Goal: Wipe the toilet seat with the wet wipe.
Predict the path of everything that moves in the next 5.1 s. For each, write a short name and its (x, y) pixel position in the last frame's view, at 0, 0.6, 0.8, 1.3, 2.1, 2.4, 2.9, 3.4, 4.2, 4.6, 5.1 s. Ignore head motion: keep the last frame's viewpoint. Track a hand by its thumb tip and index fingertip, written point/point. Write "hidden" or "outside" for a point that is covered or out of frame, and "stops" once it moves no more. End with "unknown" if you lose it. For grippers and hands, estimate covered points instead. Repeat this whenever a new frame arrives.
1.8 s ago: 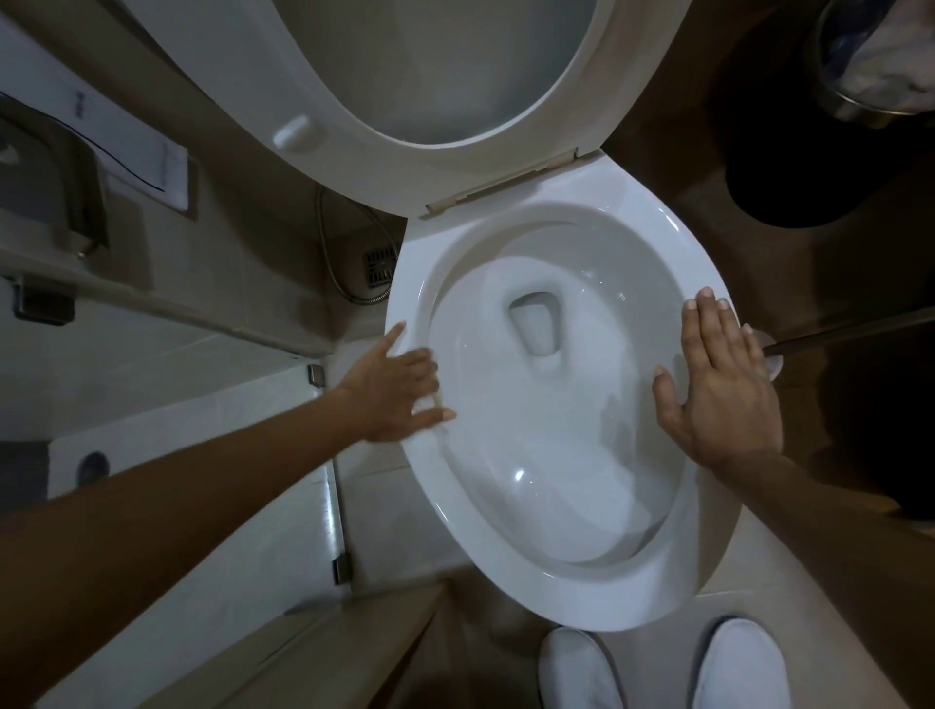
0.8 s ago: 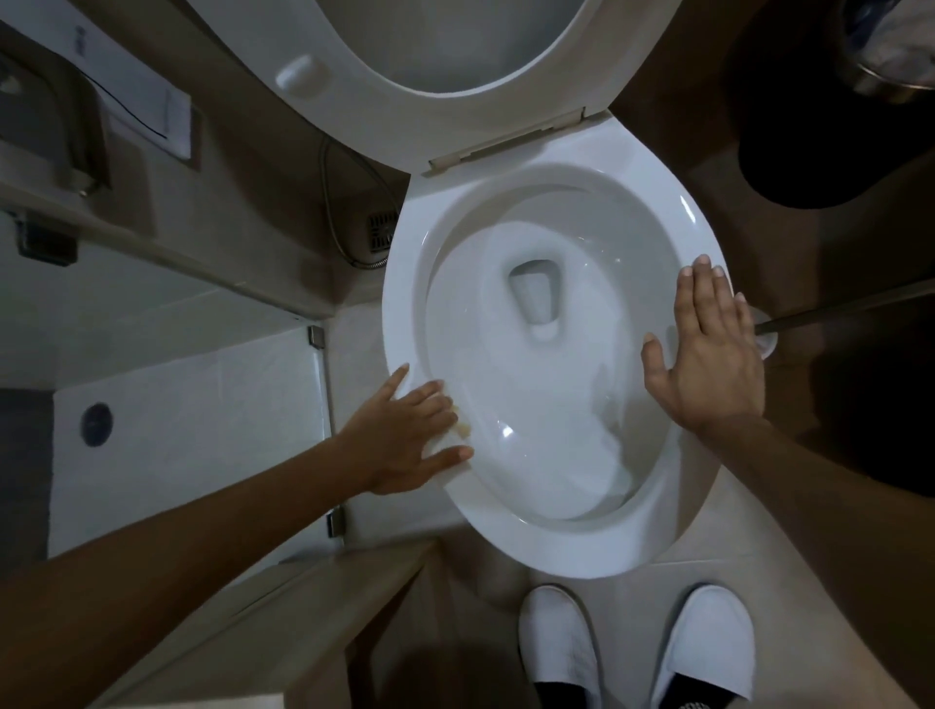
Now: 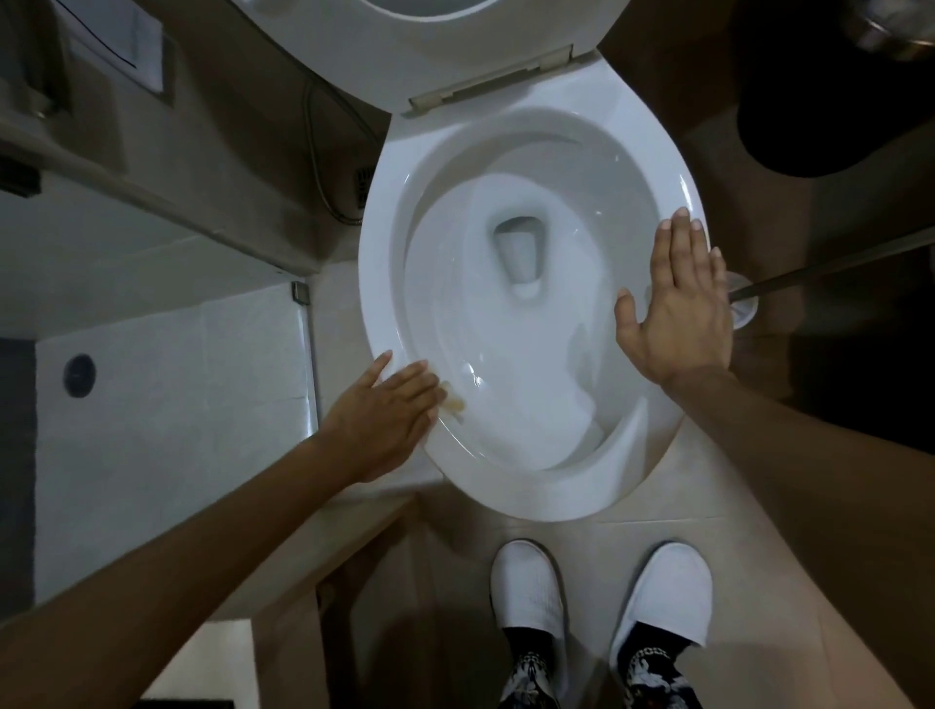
stained white wet wipe: (441, 405) (506, 466) (521, 471) (540, 468) (415, 361) (407, 352) (390, 265) (392, 209) (393, 335) (404, 351) (399, 364)
left hand: (433, 408)/(426, 405) (504, 484)/(502, 458) (527, 492)/(526, 443) (534, 537)/(535, 468) (416, 402)/(407, 353) (415, 399)/(401, 349) (395, 304)/(381, 259) (400, 254)/(381, 206) (410, 362)/(364, 326) (397, 373)/(377, 346) (386, 383)/(367, 366)

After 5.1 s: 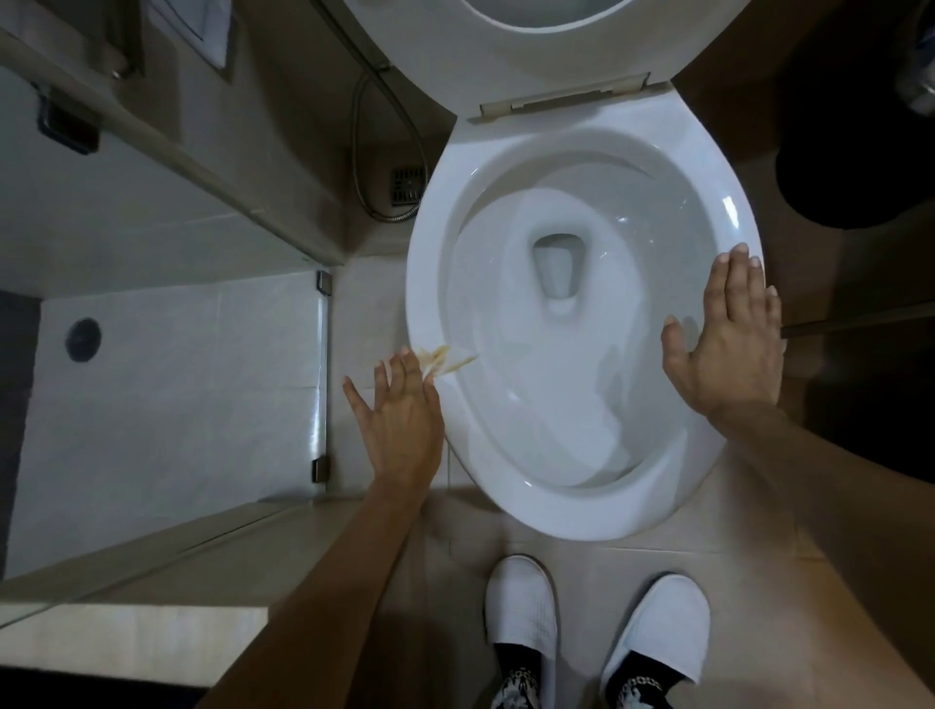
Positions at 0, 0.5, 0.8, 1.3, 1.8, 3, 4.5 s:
stained white wet wipe: (437, 364) (411, 299) (179, 48) hidden hidden (676, 68) (590, 532)
white toilet seat with lid: (546, 35) (546, 35) (546, 35) outside outside (601, 97) (579, 282)
left hand: (424, 381)/(402, 363) (373, 317)/(377, 295) (51, 62)/(164, 98) unknown
right hand: (673, 320)/(727, 259) (691, 300)/(736, 212) (736, 113)/outside unknown

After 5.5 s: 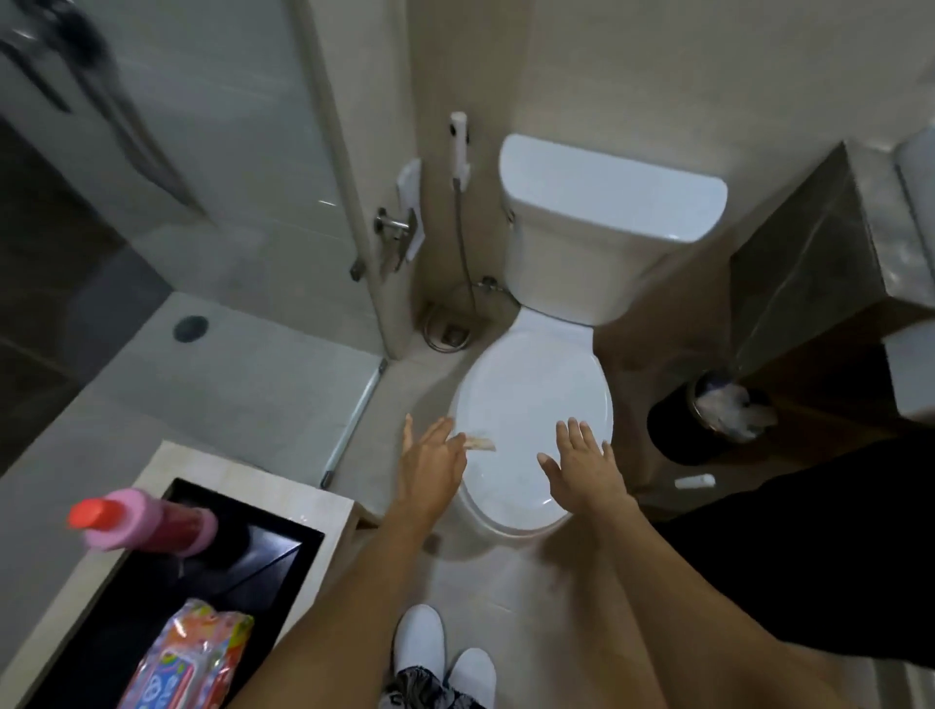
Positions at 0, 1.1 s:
stained white wet wipe: (473, 443) (218, 566)
left hand: (454, 464)/(459, 451) (220, 609)/(211, 593)
right hand: (543, 451)/(562, 419) (274, 516)/(266, 476)

